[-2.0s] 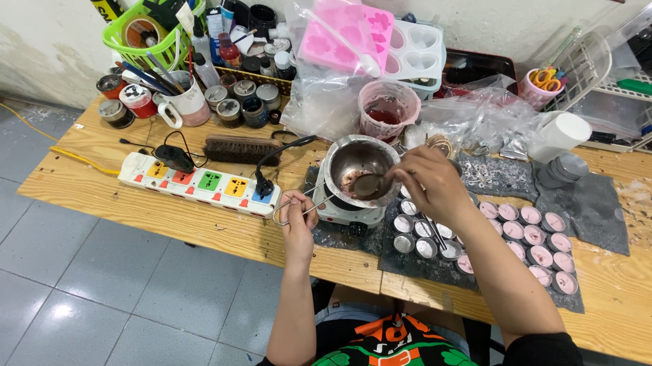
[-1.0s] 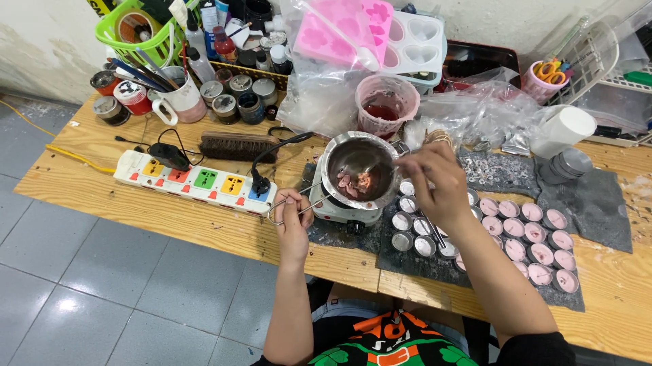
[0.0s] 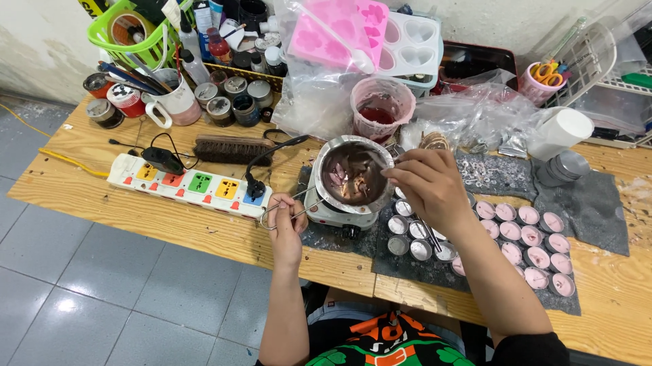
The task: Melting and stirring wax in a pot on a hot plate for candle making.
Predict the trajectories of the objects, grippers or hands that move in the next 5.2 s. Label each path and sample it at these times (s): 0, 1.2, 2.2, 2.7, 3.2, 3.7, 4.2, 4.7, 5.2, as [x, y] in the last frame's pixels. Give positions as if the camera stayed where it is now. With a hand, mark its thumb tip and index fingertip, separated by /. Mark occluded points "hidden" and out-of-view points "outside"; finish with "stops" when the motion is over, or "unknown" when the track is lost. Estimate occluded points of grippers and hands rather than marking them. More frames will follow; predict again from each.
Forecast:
metal spoon: [381, 163] [373, 171] [373, 174] [375, 177] [381, 188] [383, 172] [378, 182] [382, 175] [368, 176]
right hand: [391, 183]/[387, 175] [391, 180]/[388, 173] [391, 182]/[388, 177] [388, 184]/[387, 180] [394, 179]/[393, 181] [415, 161]/[402, 163] [395, 185]/[393, 180] [396, 185]/[395, 181] [383, 187]/[380, 179]

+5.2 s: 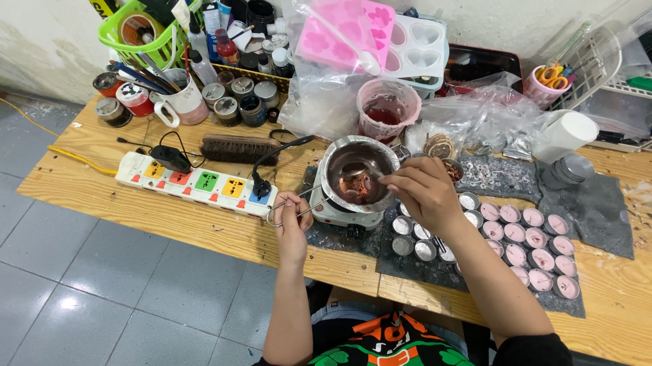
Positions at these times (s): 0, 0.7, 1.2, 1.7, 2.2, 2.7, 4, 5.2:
metal spoon: [373, 174] [372, 173] [375, 172] [376, 170] [383, 182] [381, 195] stops
metal tweezers: [440, 245] [440, 245] [440, 245] [440, 245] [440, 245] [440, 245] [396, 172] [417, 155]
right hand: [388, 185]/[385, 177] [389, 186]/[384, 177] [393, 181]/[389, 175] [392, 181]/[389, 174] [398, 178]/[395, 177] [429, 173]/[425, 168] [400, 178]/[401, 168] [423, 152]/[430, 150]

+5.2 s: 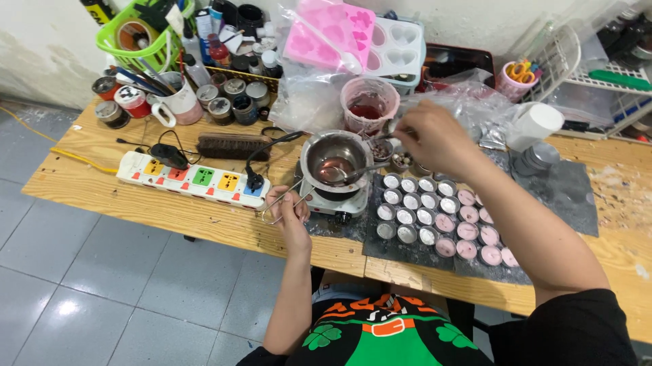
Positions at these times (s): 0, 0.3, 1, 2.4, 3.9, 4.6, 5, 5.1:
metal tweezers: [385, 134] [469, 153] hidden [448, 182] [442, 145] [401, 167] [423, 195] [421, 210]
pink tealight candle in tin: [444, 223] [444, 223] [444, 223] [444, 223] [385, 161] [354, 175] stops
right hand: [398, 138]/[404, 136] [470, 158]/[475, 155] [504, 174]/[503, 173] [445, 188]/[442, 176] [435, 139]/[435, 135] [401, 178]/[404, 167] [421, 200]/[431, 203] [415, 212]/[425, 215]

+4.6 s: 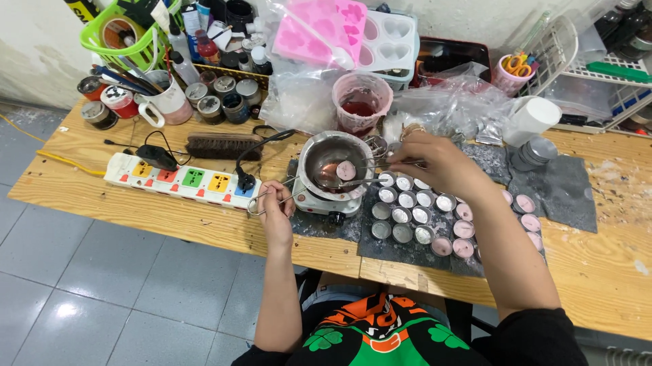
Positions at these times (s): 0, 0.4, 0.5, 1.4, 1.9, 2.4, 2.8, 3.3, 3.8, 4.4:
metal spoon: [357, 183] [357, 183] [357, 183] [357, 173] [364, 156] [352, 166] [350, 167] [347, 167] [354, 179] [364, 163]
metal tweezers: [389, 163] [416, 190] [414, 205] [401, 208] [390, 211] stops
pink tealight candle in tin: [345, 171] [343, 167] [343, 167] [343, 167] [341, 177] [341, 178] [335, 180] [335, 182] [331, 180] [339, 180]
right hand: [392, 173]/[394, 162] [415, 195]/[425, 197] [408, 207]/[419, 210] [380, 163]/[375, 166] [398, 153]/[388, 153] [374, 176]/[369, 169] [376, 184]/[367, 172] [369, 182]/[360, 173] [378, 174]/[373, 171] [394, 148]/[386, 152]

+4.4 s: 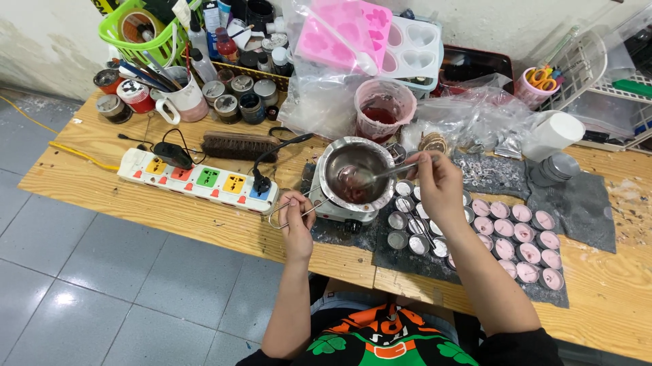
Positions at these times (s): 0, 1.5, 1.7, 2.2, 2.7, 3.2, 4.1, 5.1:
metal spoon: [387, 173] [359, 171] [366, 171] [373, 177] [375, 166] [360, 175] [376, 180] [365, 171]
right hand: [417, 158]/[407, 162] [370, 178]/[372, 174] [376, 178]/[376, 174] [382, 177]/[381, 174] [388, 177]/[386, 171] [369, 184]/[370, 178] [396, 192]/[392, 186] [376, 192]/[371, 181]

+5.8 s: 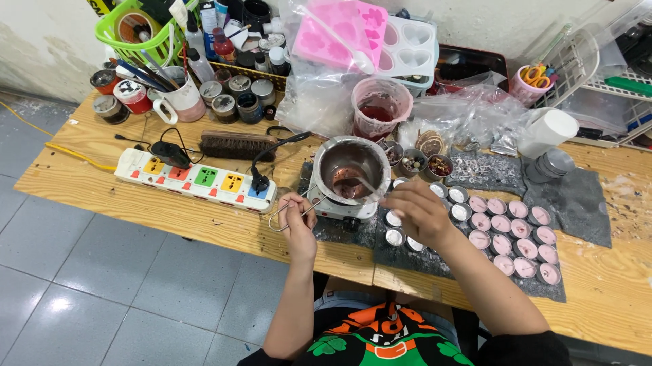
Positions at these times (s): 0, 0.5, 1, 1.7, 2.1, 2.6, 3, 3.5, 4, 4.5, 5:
metal spoon: [369, 189] [375, 177] [383, 172] [375, 164] [381, 169] [371, 178] [372, 162] [367, 172] [372, 172] [367, 176] [365, 169]
pink tealight candle in tin: [350, 189] [356, 179] [368, 163] [345, 178] [344, 187] [348, 178] [350, 178] [356, 181] [355, 188] [349, 183] [349, 177]
right hand: [387, 209]/[382, 200] [392, 203]/[389, 194] [399, 190]/[393, 181] [386, 171]/[383, 168] [416, 160]/[402, 165] [392, 187]/[389, 184] [390, 170]/[386, 165] [390, 192]/[380, 182] [396, 196]/[385, 186] [383, 186]/[379, 177] [381, 181]/[378, 173]

